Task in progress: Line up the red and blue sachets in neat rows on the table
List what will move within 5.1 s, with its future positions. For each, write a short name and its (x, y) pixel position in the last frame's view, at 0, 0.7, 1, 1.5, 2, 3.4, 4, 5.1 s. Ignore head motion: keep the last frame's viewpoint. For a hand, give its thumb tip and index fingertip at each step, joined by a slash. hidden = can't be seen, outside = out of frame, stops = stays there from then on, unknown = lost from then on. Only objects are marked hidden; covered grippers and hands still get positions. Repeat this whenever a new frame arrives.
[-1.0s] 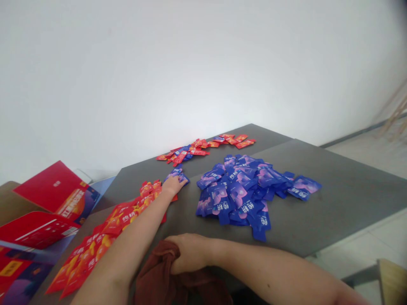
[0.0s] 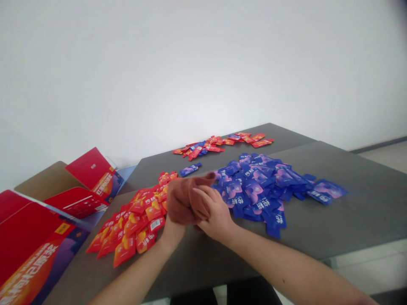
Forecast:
brown cloth: (188, 199) (205, 199) (206, 191) (173, 252) (175, 255) (182, 216) (178, 239) (193, 225)
blue sachet: (191, 179) (198, 203) (191, 204) (162, 180) (220, 184) hidden hidden hidden
right hand: (200, 211)/(198, 188) (201, 194)/(201, 184) (206, 189)/(210, 173) (186, 258)/(176, 252) (185, 257)/(176, 243) (196, 216)/(191, 202) (189, 237)/(181, 226) (187, 222)/(182, 203)

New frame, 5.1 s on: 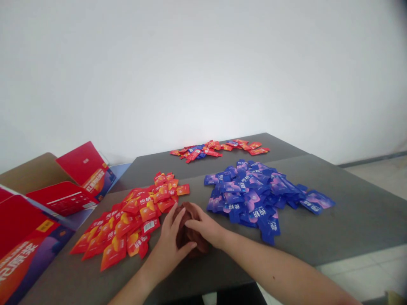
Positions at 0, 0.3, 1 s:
brown cloth: (189, 229) (190, 234) (183, 238)
left hand: (189, 238)/(184, 210) (181, 242)/(191, 219) (182, 258)/(179, 233)
right hand: (184, 226)/(180, 205) (185, 222)/(183, 211) (184, 230)/(181, 215)

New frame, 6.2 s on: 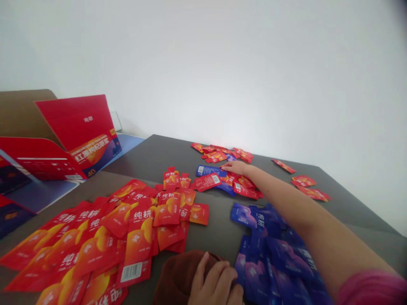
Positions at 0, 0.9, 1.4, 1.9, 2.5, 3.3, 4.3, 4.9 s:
brown cloth: (184, 278) (184, 278) (184, 278) (184, 278) (202, 296) outside outside (230, 275)
bunch of red and blue sachets: (230, 182) (239, 182) stops
blue sachet: (230, 156) (233, 159) (237, 180) (206, 286) (264, 281) (314, 276) (316, 279) (316, 279)
red sachet: hidden hidden hidden hidden hidden hidden (205, 183) outside
left hand: (240, 286)/(238, 292) (245, 301)/(244, 296) (243, 294)/(246, 282) outside/(213, 303) unknown
right hand: (223, 167)/(225, 166) (232, 167)/(234, 163) (254, 180)/(244, 185) outside/(229, 275) outside outside outside outside

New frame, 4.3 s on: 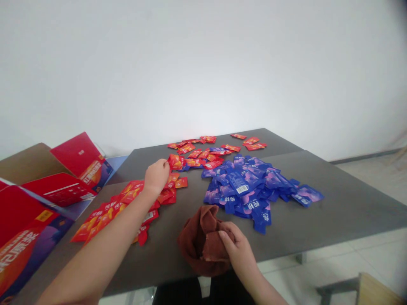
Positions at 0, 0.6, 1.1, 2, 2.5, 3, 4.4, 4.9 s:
brown cloth: (203, 241) (204, 206) (200, 243) (198, 248) (195, 248) (193, 243) (214, 257) (217, 240)
red sachet: (174, 163) (187, 242) (122, 206) hidden hidden hidden hidden hidden
blue sachet: (179, 166) (179, 166) (179, 166) (179, 166) (177, 163) (186, 184) (197, 217) (239, 172)
left hand: (166, 164)/(168, 168) (156, 252)/(163, 249) (115, 213)/(115, 213) (171, 166)/(168, 161) (187, 163)/(184, 159) (166, 183)/(172, 185) (195, 218)/(199, 200) (236, 173)/(235, 163)
right hand: (220, 232)/(217, 229) (209, 202)/(201, 200) (210, 228)/(205, 222) (207, 229)/(203, 229) (205, 229)/(202, 232) (206, 220)/(201, 214) (221, 227)/(206, 239) (235, 225)/(227, 224)

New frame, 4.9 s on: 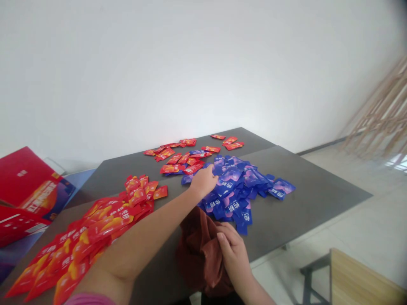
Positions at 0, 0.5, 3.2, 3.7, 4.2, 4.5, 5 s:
brown cloth: (202, 252) (198, 242) (197, 249) (203, 253) (200, 221) (201, 261) (194, 249)
pair of blue sachets: hidden hidden hidden (166, 180) (189, 256) (171, 222) (168, 249)
left hand: (216, 176)/(215, 166) (189, 170)/(192, 166) unknown
right hand: (217, 233)/(210, 234) (217, 238)/(209, 235) (214, 243)/(208, 239) (224, 239)/(217, 234) (199, 212)/(199, 206) (212, 250)/(207, 235) (200, 241)/(192, 227)

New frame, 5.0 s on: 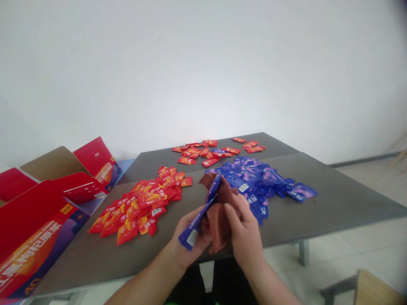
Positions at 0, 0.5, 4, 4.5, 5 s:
brown cloth: (220, 216) (227, 204) (228, 224) (216, 232) (225, 233)
pair of blue sachets: (202, 211) (199, 230) hidden hidden hidden
blue sachet: (219, 152) (219, 152) (206, 159) (206, 177) (206, 214)
right hand: (225, 211)/(219, 201) (228, 202)/(222, 200) (210, 235)/(209, 232) (198, 233)/(194, 227) (208, 218)/(203, 211)

